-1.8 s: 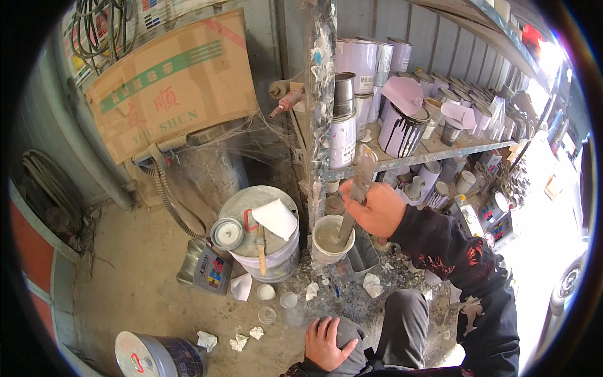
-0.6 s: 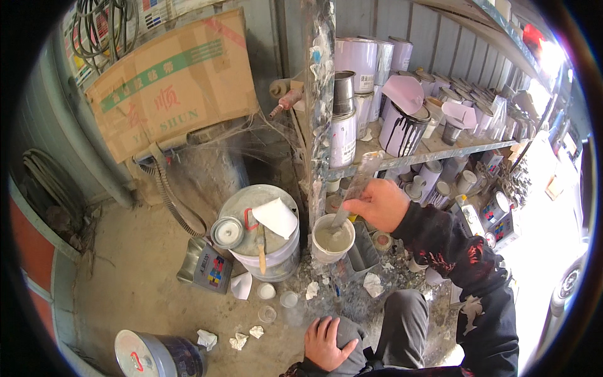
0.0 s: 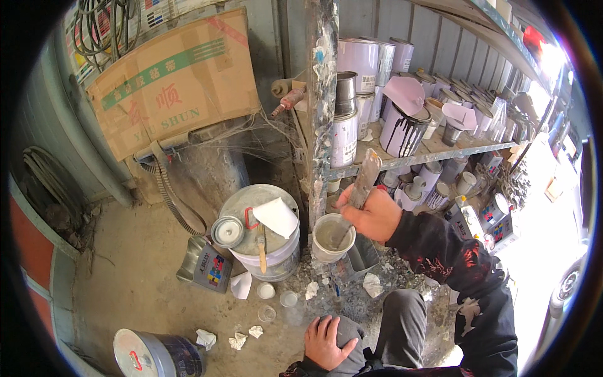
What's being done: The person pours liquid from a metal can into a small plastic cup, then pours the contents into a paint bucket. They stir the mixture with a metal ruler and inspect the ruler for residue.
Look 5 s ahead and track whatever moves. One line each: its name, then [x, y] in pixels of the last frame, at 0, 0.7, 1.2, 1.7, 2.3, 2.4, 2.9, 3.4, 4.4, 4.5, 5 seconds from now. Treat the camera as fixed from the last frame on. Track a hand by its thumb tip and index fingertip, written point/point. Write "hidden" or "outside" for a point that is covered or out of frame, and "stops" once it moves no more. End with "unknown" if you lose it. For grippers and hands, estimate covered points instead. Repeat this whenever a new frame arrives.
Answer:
metal ruler: [356, 199] [354, 187] [359, 194] [358, 197] [348, 195] [350, 193] [356, 192] [350, 196] [354, 195] stops
right hand: [341, 209]/[340, 195] [347, 199]/[344, 183] [354, 210]/[356, 198] [344, 207]/[343, 199] [338, 209]/[334, 200] [343, 206]/[340, 197] [349, 209]/[358, 201] [342, 210]/[339, 201] [345, 214]/[346, 204] [339, 214]/[336, 201] [346, 211]/[349, 205]

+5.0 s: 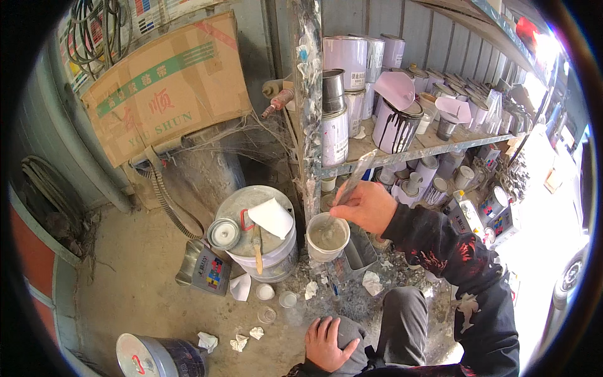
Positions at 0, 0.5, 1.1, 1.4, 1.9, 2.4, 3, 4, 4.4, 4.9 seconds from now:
metal ruler: [350, 191] [345, 192] [337, 193] [347, 197] [338, 196] [343, 191] [347, 189] [408, 168] [422, 157] [427, 154]
right hand: [339, 210]/[342, 203] [336, 210]/[332, 199] [331, 212]/[332, 206] [330, 212]/[332, 203] [331, 212]/[330, 201] [334, 207]/[336, 199] [338, 202]/[344, 203] [420, 158]/[409, 159] [444, 145]/[430, 138] [451, 139]/[438, 136]

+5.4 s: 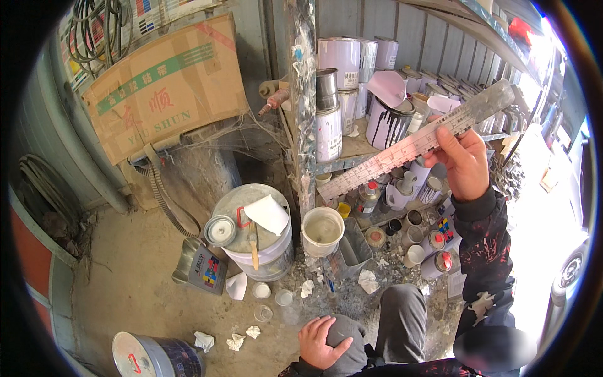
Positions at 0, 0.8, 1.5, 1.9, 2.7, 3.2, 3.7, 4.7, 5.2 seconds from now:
metal ruler: [419, 142] [424, 140] [385, 176] [387, 176] [420, 152] [422, 150] [423, 150] [374, 177] [346, 179]
left hand: [351, 337]/[333, 320] [351, 337]/[334, 320] [351, 338]/[335, 321] [349, 339]/[333, 322] [350, 339]/[333, 320] [350, 339]/[333, 320] [349, 338]/[334, 321] [350, 340]/[334, 321] [324, 333]/[314, 324]
right hand: [442, 127]/[429, 125] [450, 126]/[434, 116] [379, 180]/[372, 172] [384, 178]/[376, 172] [436, 144]/[423, 134] [445, 140]/[430, 130] [447, 139]/[432, 128] [361, 192]/[356, 178] [338, 193]/[348, 191]

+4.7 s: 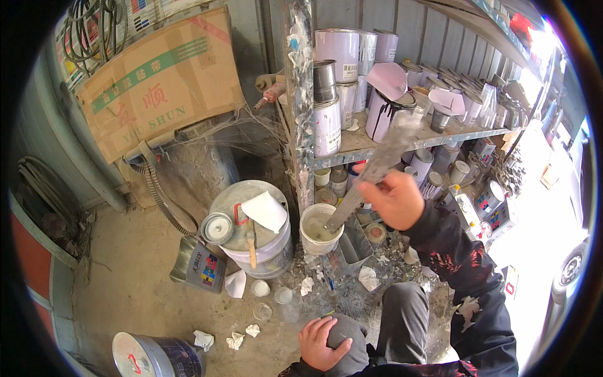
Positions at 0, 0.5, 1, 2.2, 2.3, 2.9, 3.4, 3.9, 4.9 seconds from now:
metal ruler: [375, 172] [346, 174] [348, 174] [339, 176] [340, 177] [348, 176] [351, 175] [338, 179] [335, 180]
small clear plastic cup: [263, 312] [263, 312] [264, 312] [274, 218] [280, 215] [293, 212] [292, 212] [267, 216] [279, 318]
left hand: [350, 339]/[334, 320] [324, 333]/[313, 323] [265, 318]/[258, 318] [265, 230]/[265, 202] [270, 225]/[275, 198] [284, 210]/[303, 194] [284, 212]/[299, 192] [287, 235]/[265, 217] [295, 324]/[271, 316]
right hand: [361, 188]/[356, 174] [337, 189]/[347, 187] [334, 184]/[332, 174] [337, 191]/[336, 184] [339, 192]/[337, 184] [345, 192]/[343, 186] [346, 192]/[343, 182] [333, 196]/[330, 183] [324, 193]/[324, 183]

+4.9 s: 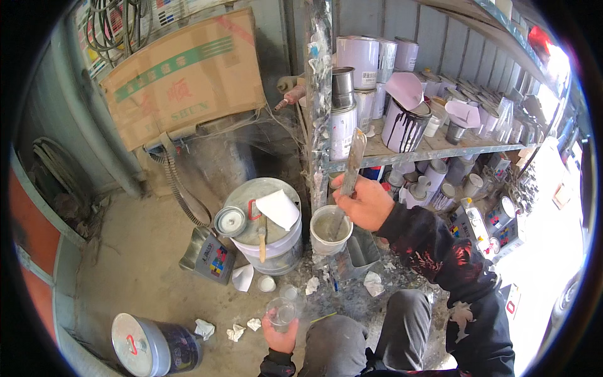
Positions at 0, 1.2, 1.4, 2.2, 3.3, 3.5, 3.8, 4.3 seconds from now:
metal ruler: [348, 184] [352, 180] [346, 182] [350, 181] [421, 153] [428, 149] [433, 145] [436, 142]
small clear plastic cup: [282, 313] [291, 313] [293, 310] [295, 311] [290, 315] stops
right hand: [336, 195]/[337, 186] [344, 197]/[346, 192] [337, 197]/[335, 186] [342, 193]/[346, 192] [430, 142]/[422, 134] [440, 137]/[431, 129] [450, 132]/[439, 123] [454, 129]/[442, 119]

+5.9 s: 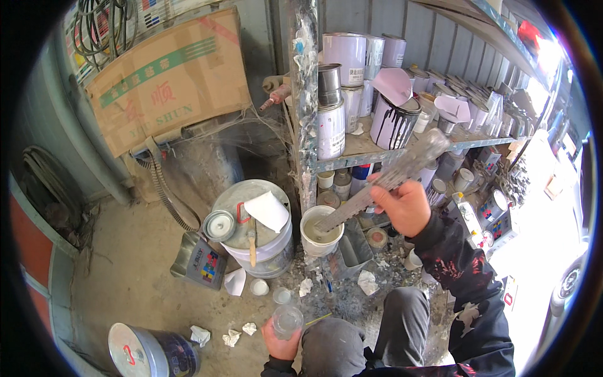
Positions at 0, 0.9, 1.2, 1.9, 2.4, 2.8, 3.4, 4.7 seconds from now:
metal ruler: [383, 184] [428, 153] [432, 151] [432, 150] [431, 150] [430, 152] [383, 186] [434, 154]
right hand: [374, 188]/[369, 178] [443, 146]/[432, 131] [448, 144]/[437, 128] unknown

